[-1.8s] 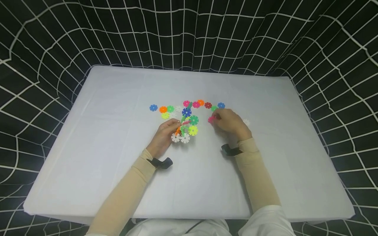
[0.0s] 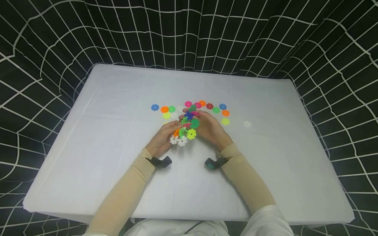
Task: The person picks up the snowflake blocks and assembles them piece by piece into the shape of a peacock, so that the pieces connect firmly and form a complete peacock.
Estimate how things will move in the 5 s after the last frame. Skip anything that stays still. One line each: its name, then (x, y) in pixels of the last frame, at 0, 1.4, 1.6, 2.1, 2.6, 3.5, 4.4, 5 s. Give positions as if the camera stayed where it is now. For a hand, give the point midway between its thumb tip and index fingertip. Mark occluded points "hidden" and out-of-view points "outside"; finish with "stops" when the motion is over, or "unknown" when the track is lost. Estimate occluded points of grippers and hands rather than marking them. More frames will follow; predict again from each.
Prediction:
multicolored snowflake block assembly: (186, 127) (187, 127) (187, 126) (185, 119) (185, 120) (182, 116) (192, 129) (192, 132)
pink snowflake block: (196, 114) (195, 114) (195, 112) (184, 103) (184, 103) (171, 102) (196, 112) (200, 117)
orange snowflake block: (226, 113) (226, 113) (226, 113) (226, 113) (224, 115) (202, 123) (209, 121) (206, 123)
right hand: (192, 111) (191, 110) (200, 103) (232, 107) (228, 115) (208, 124) (213, 122) (210, 123)

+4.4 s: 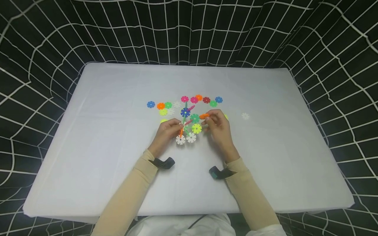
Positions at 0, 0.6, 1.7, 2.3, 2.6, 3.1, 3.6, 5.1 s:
pink snowflake block: (191, 108) (196, 112) (198, 116) (198, 116) (199, 116) (198, 116) (196, 114) (195, 117)
orange snowflake block: (204, 116) (202, 118) (200, 121) (202, 121) (202, 121) (202, 121) (201, 120) (198, 123)
right hand: (209, 117) (206, 118) (203, 121) (198, 125) (199, 127) (199, 125) (196, 122) (194, 125)

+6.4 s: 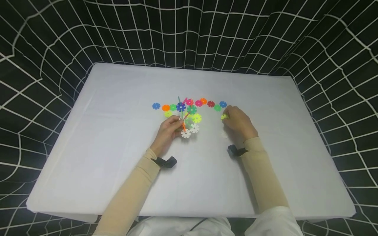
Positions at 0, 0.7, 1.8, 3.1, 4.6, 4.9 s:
yellow snowflake block: (224, 117) (202, 106) (202, 111) (199, 110) stops
white snowflake block: (225, 134) (225, 134) (225, 134) (225, 134) (215, 128) (207, 115)
right hand: (227, 117) (206, 107) (206, 112) (230, 121) (218, 128) (210, 117)

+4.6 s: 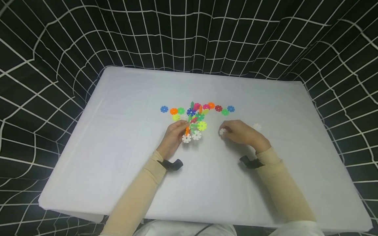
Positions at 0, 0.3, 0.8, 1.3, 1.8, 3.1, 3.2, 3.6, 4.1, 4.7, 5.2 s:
pink snowflake block: (197, 108) (196, 108) (198, 108) (198, 109) (198, 108) (187, 105) (185, 105) (183, 105) (186, 104) stops
orange snowflake block: (201, 109) (201, 110) (202, 112) (203, 112) (203, 112) (194, 105) (190, 104) (188, 104) (191, 104) stops
yellow snowflake block: (206, 111) (206, 112) (207, 114) (207, 114) (208, 114) (199, 105) (196, 104) (193, 103) (197, 104) stops
white snowflake block: (223, 132) (215, 119) (211, 118) (210, 118) (211, 118) (204, 109) (202, 108) (199, 107) (201, 108) hidden hidden
green snowflake block: (225, 112) (225, 112) (225, 112) (225, 112) (225, 112) (225, 112) (225, 112) (225, 111) (214, 111) (206, 114) (204, 114)
right hand: (226, 132) (218, 121) (215, 119) (215, 119) (214, 120) (234, 107) (234, 107) (229, 111) (220, 109) (212, 112) (203, 116)

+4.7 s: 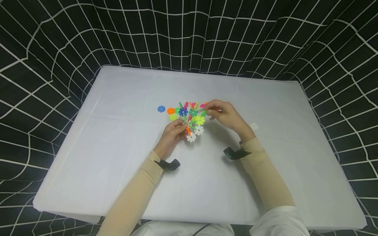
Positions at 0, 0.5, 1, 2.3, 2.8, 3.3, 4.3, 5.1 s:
pink snowflake block: (186, 105) (184, 104) (184, 104) (184, 103) (179, 102) stops
orange snowflake block: (192, 106) (190, 105) hidden hidden (185, 102) stops
yellow snowflake block: (197, 106) (195, 105) (195, 105) (194, 103) (190, 102) stops
green snowflake block: (203, 113) (201, 113) (200, 115) (198, 113) (195, 108) stops
blue snowflake block: (228, 108) (228, 108) (228, 108) (228, 108) (228, 108) (228, 107) (204, 110) (202, 112)
right hand: (209, 111) (201, 116) (198, 118) (198, 115) (228, 101) (232, 107) (209, 111) (207, 112)

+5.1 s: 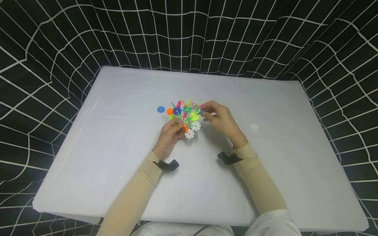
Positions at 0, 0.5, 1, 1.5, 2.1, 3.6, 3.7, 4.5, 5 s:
multicolored snowflake block assembly: (187, 117) (184, 115) (185, 115) (184, 114) (186, 117) (176, 110) (176, 110) (178, 111) (182, 113)
pink snowflake block: (178, 104) (175, 102) (175, 103) (174, 103) (176, 106) (161, 105) (161, 105) (165, 105) (169, 104)
orange snowflake block: (182, 103) (180, 101) (180, 102) hidden hidden (165, 102) (164, 102) (168, 102) (173, 102)
yellow snowflake block: (189, 102) (185, 101) (185, 101) (184, 101) (186, 104) (168, 98) (168, 98) (172, 99) (178, 100)
green snowflake block: (194, 108) (191, 105) (191, 106) (190, 105) (192, 107) (177, 99) (177, 99) (181, 100) (186, 102)
blue snowflake block: (201, 112) (197, 110) (198, 110) (197, 108) (198, 110) (184, 99) (183, 99) (188, 100) (192, 104)
yellow snowflake block: hidden hidden (200, 128) (199, 114) (198, 115) (182, 106) (182, 106) (187, 107) (190, 110)
yellow snowflake block: hidden hidden hidden hidden hidden (182, 134) (182, 135) (198, 117) (198, 114)
left hand: (187, 123) (184, 122) (184, 122) (184, 122) (187, 126) (179, 121) (179, 121) (181, 122) (182, 123)
right hand: (206, 112) (203, 127) (204, 128) (204, 115) (205, 118) (194, 135) (192, 136) (202, 119) (202, 114)

